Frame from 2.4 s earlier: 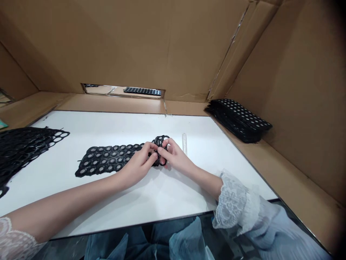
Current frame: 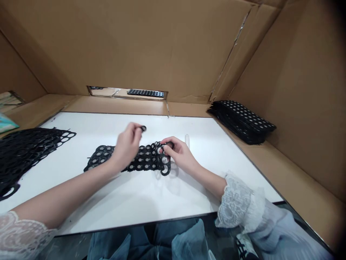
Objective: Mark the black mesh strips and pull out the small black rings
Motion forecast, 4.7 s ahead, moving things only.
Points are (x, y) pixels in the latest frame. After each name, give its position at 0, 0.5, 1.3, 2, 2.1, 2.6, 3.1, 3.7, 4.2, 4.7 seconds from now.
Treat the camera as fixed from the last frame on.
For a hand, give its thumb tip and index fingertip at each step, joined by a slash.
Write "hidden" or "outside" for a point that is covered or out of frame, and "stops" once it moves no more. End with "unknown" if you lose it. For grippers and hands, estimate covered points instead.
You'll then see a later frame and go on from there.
black mesh strip: (136, 159) (127, 155) (125, 155) (137, 157) (137, 158) (139, 160) (140, 162) (130, 154) (140, 160) (137, 164)
bunch of small black rings: (143, 129) hidden hidden (130, 125) (134, 130) (138, 142) (143, 150) (143, 139) (143, 130) hidden
left hand: (141, 130)/(144, 130) (160, 147)/(160, 146) (157, 146)/(156, 148) (133, 123)/(135, 130) (135, 125)/(136, 131) (144, 136)/(143, 140) (153, 138)/(151, 146) (165, 152)/(160, 149) (141, 129)/(143, 131) (157, 144)/(152, 147)
right hand: (164, 147)/(162, 144) (165, 147)/(165, 144) (163, 153)/(158, 136) (170, 148)/(167, 142) (171, 145)/(168, 144) (167, 152)/(168, 146) (164, 151)/(166, 149) (163, 152)/(163, 152) (162, 150)/(163, 149) (161, 147)/(163, 147)

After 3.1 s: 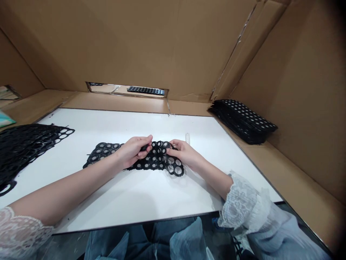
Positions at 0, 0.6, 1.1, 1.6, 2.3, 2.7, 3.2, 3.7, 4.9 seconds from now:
black mesh strip: (141, 161) (131, 152) (140, 159) (138, 163) (129, 154) (142, 156) (143, 159) (129, 153) (131, 150)
bunch of small black rings: (144, 148) (143, 137) (143, 128) hidden hidden hidden hidden hidden hidden
left hand: (153, 137)/(152, 145) (166, 151)/(161, 148) (142, 127)/(144, 129) (157, 142)/(152, 146) (162, 153)/(160, 152) (140, 132)/(140, 132) (154, 135)/(146, 145) (160, 143)/(156, 151) (161, 149)/(158, 157)
right hand: (165, 150)/(167, 148) (164, 151)/(164, 151) (163, 149)/(164, 148) (162, 146)/(164, 146) (160, 152)/(163, 146) (164, 146)/(167, 150) (165, 144)/(164, 147) (162, 148)/(162, 147) (167, 141)/(167, 144)

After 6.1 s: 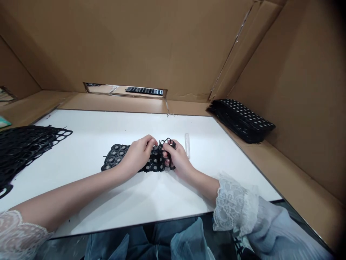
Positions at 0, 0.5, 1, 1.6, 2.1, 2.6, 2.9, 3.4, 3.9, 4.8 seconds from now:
black mesh strip: (149, 162) (132, 154) (133, 154) (143, 159) (140, 155) (140, 148) (141, 155) stops
bunch of small black rings: hidden hidden hidden (150, 136) (156, 170) (147, 162) (116, 122) hidden hidden (110, 125)
left hand: (155, 141)/(158, 147) (161, 141)/(161, 147) (161, 145)/(163, 146) (148, 136)/(152, 138) (143, 176)/(156, 174) (146, 162)/(151, 165) (124, 122)/(125, 122) (110, 118)/(109, 116) (113, 118)/(115, 115) (114, 128)/(116, 127)

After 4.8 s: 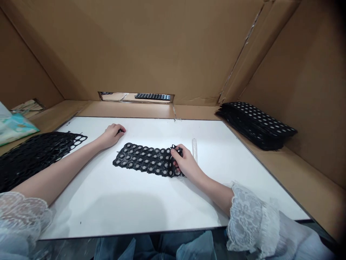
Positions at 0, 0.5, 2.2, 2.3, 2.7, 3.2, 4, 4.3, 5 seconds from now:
black mesh strip: (148, 160) (150, 158) (150, 160) (150, 159) (150, 160) (150, 160) (150, 160) (150, 159) (144, 154)
bunch of small black rings: (119, 131) (117, 142) (128, 129) (111, 147) stops
left hand: (124, 133)/(125, 132) (121, 144)/(122, 144) (136, 134)/(134, 132) (123, 131)/(122, 130) (112, 132)/(105, 133) (124, 130)/(124, 136) (111, 132)/(110, 135) (113, 131)/(113, 135) (170, 155)/(169, 151)
right hand: (171, 148)/(174, 152) (175, 146)/(177, 149) (171, 156)/(174, 150) (170, 155)/(173, 151) (170, 152)/(173, 153) (171, 152)/(173, 154) (171, 152)/(174, 154) (173, 151)/(175, 154) (170, 152)/(170, 154)

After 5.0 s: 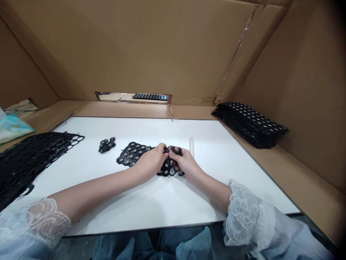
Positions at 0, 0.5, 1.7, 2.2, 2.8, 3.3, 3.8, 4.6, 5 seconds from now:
black mesh strip: (142, 152) (146, 150) (142, 150) (148, 158) (148, 159) (149, 158) (144, 152) (148, 159) (147, 159)
small black ring: hidden hidden hidden (120, 127) (114, 139) hidden hidden hidden hidden
left hand: (167, 153)/(166, 150) (167, 155)/(167, 143) (163, 153)/(166, 150) (118, 130)/(121, 133) (110, 138)/(105, 140) (130, 139)/(128, 140) (161, 159)/(161, 162) (112, 132)/(111, 134) (113, 142)/(112, 140)
right hand: (168, 150)/(168, 153) (168, 150)/(169, 153) (169, 157)/(162, 154) (169, 157)/(163, 154) (166, 153)/(168, 156) (162, 162)/(167, 162) (162, 157)/(166, 157) (165, 159)/(168, 161) (167, 158)/(168, 161)

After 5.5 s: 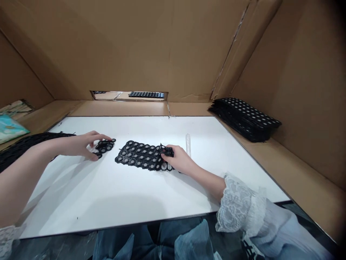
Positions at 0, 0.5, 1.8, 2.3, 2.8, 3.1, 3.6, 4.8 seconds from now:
black mesh strip: (144, 156) (144, 156) (136, 152) (150, 155) (134, 150) (136, 150) (147, 161) (148, 162)
small black ring: (98, 155) hidden (89, 154) stops
right hand: (163, 155)/(164, 158) (163, 154)/(164, 156) (156, 158)/(159, 153) (158, 160)/(159, 154) (154, 155)/(156, 156) (155, 156)/(155, 155) (161, 154)/(162, 156) (163, 155)/(163, 152)

